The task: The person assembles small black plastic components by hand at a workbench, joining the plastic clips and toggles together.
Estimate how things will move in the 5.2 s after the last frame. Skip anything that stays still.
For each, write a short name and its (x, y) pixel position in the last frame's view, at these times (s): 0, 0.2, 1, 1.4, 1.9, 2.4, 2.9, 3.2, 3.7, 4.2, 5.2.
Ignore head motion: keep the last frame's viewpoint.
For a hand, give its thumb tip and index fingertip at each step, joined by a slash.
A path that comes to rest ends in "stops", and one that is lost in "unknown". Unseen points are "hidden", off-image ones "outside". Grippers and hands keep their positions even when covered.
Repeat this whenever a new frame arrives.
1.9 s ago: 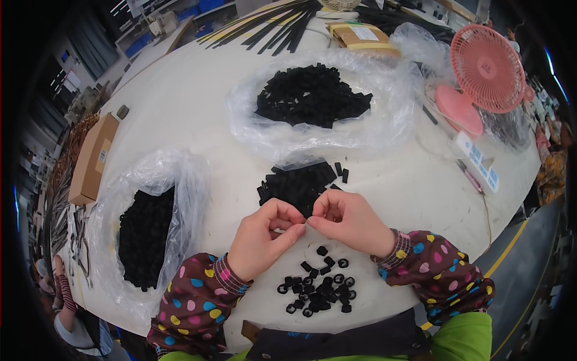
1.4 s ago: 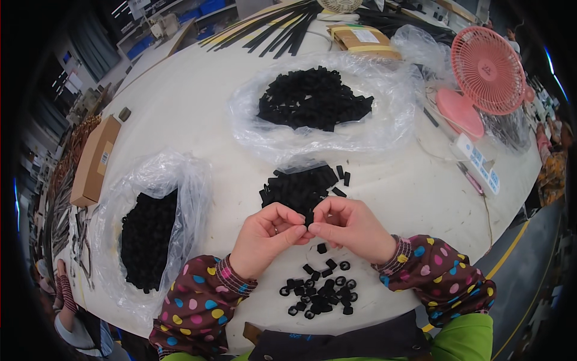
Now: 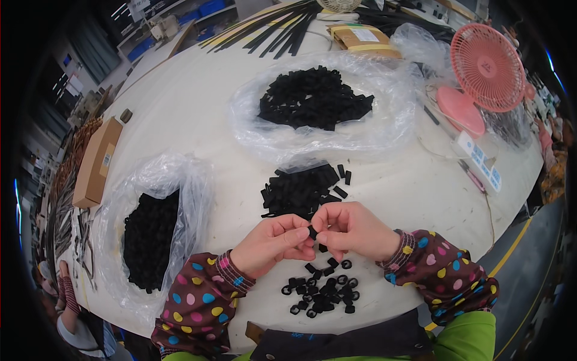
left hand: (302, 228)/(309, 233) (305, 229)/(308, 227) (303, 236)/(297, 227) (303, 244)/(302, 231) (298, 233)/(295, 226) (302, 242)/(301, 237) (307, 235)/(304, 225) (306, 235)/(303, 224) (309, 243)/(308, 234) (309, 247)/(306, 237) (300, 237)/(295, 228)
right hand: (319, 240)/(318, 238) (318, 236)/(317, 234) (316, 233)/(324, 224) (318, 239)/(326, 231) (317, 232)/(325, 226) (324, 242)/(321, 232) (315, 240)/(325, 234) (316, 236)/(321, 231) (321, 242)/(321, 236) (320, 245)/(320, 235) (307, 243)/(316, 237)

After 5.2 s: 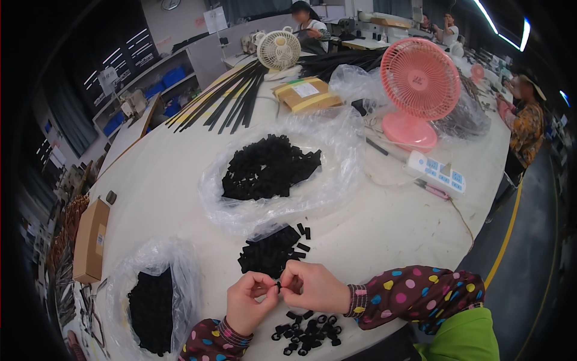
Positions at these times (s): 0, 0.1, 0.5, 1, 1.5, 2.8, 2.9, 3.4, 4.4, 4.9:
small black loop piece: (279, 285) (275, 282) (274, 279) (279, 284) (278, 285) (295, 303) stops
small black loop piece: hidden hidden hidden hidden hidden (298, 251) (301, 250) (282, 278) (283, 279) (279, 284)
left hand: (277, 290)/(270, 283) (270, 285)/(265, 279) (270, 281)/(264, 275) (276, 285)/(276, 275) (280, 290)/(275, 280) (285, 282)/(284, 278) (286, 283)/(286, 278) (278, 282)/(269, 272) (279, 286)/(274, 276) (274, 291)/(271, 283)
right hand: (283, 293)/(289, 287) (282, 296)/(289, 289) (284, 282)/(283, 277) (286, 289)/(289, 286) (288, 274)/(293, 271) (306, 253)/(305, 246) (308, 252)/(309, 244) (284, 275)/(286, 275) (290, 284)/(289, 276) (284, 290)/(287, 281)

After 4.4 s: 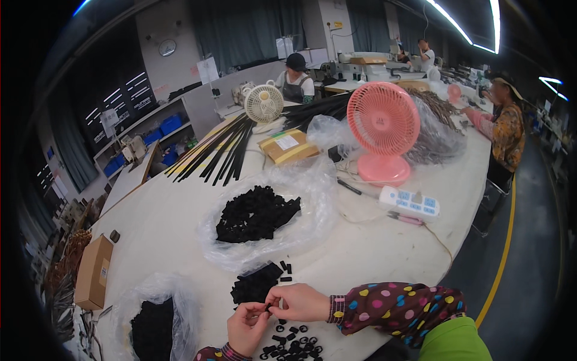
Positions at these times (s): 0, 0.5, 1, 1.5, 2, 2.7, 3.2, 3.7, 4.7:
left hand: (266, 314)/(261, 305) (262, 319)/(259, 312) (262, 311)/(256, 302) (256, 308)/(258, 301) (262, 310)/(262, 303) (264, 312)/(263, 304) (266, 311)/(264, 302) stops
right hand: (273, 311)/(274, 305) (268, 315)/(271, 308) (268, 310)/(270, 306) (265, 306)/(270, 303) (272, 309)/(274, 305) (271, 307)/(270, 305) (316, 258)/(314, 228) (326, 267)/(325, 235) (309, 261)/(306, 233)

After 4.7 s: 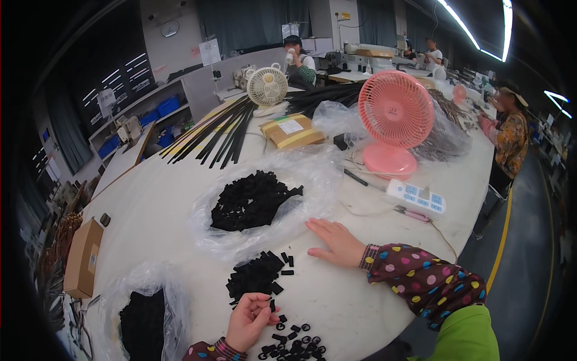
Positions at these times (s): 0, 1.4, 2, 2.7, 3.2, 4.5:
left hand: (267, 310)/(266, 299) (269, 310)/(265, 303) (274, 316)/(266, 305) (276, 316)/(276, 308) (271, 315)/(266, 311) (264, 311)/(269, 313)
right hand: (310, 254)/(308, 224) (273, 310)/(277, 303) (281, 314)/(283, 307) (283, 316)/(289, 310) (279, 313)/(282, 305) (277, 319)/(280, 315)

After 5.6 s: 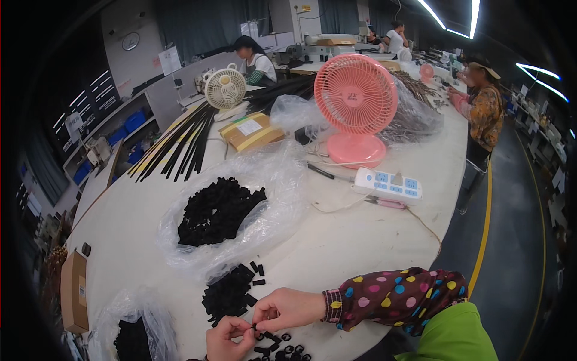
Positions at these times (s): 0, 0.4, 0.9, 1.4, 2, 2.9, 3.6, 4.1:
small black loop piece: (255, 327) (261, 330) (256, 340) (255, 330) (258, 324) (276, 338) (271, 334) hidden
small black loop piece: (250, 300) (250, 300) (250, 300) (250, 300) (250, 300) (250, 300) (251, 297) (257, 285)
left hand: (250, 331)/(243, 328) (259, 334)/(250, 331) (248, 345)/(245, 337) (252, 332)/(244, 327) (254, 328)/(250, 322) (274, 340)/(269, 334) (261, 334)/(261, 330) (266, 335)/(264, 326)
right hand: (261, 330)/(261, 326) (267, 335)/(268, 326) (259, 341)/(262, 336) (263, 334)/(265, 325) (262, 329)/(266, 323) (266, 309)/(259, 298) (258, 300)/(254, 294) (265, 288)/(262, 284)

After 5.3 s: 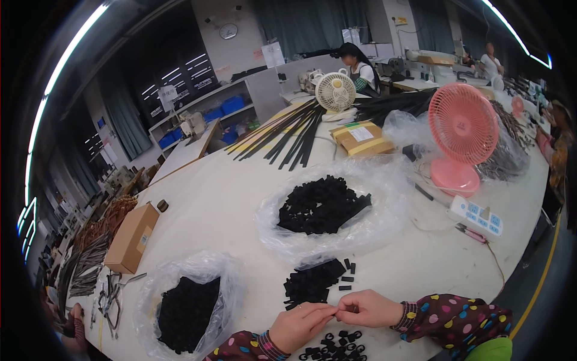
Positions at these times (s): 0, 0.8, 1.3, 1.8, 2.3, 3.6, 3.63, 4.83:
small black loop piece: (337, 311) (326, 317) (333, 320) (335, 314) (333, 314) (330, 320) (331, 319) (327, 315)
left hand: (328, 318)/(335, 308) (324, 321)/(319, 316) (328, 319)/(329, 313) (332, 323)/(330, 317) (328, 322)/(325, 316) (325, 320)/(321, 315) stops

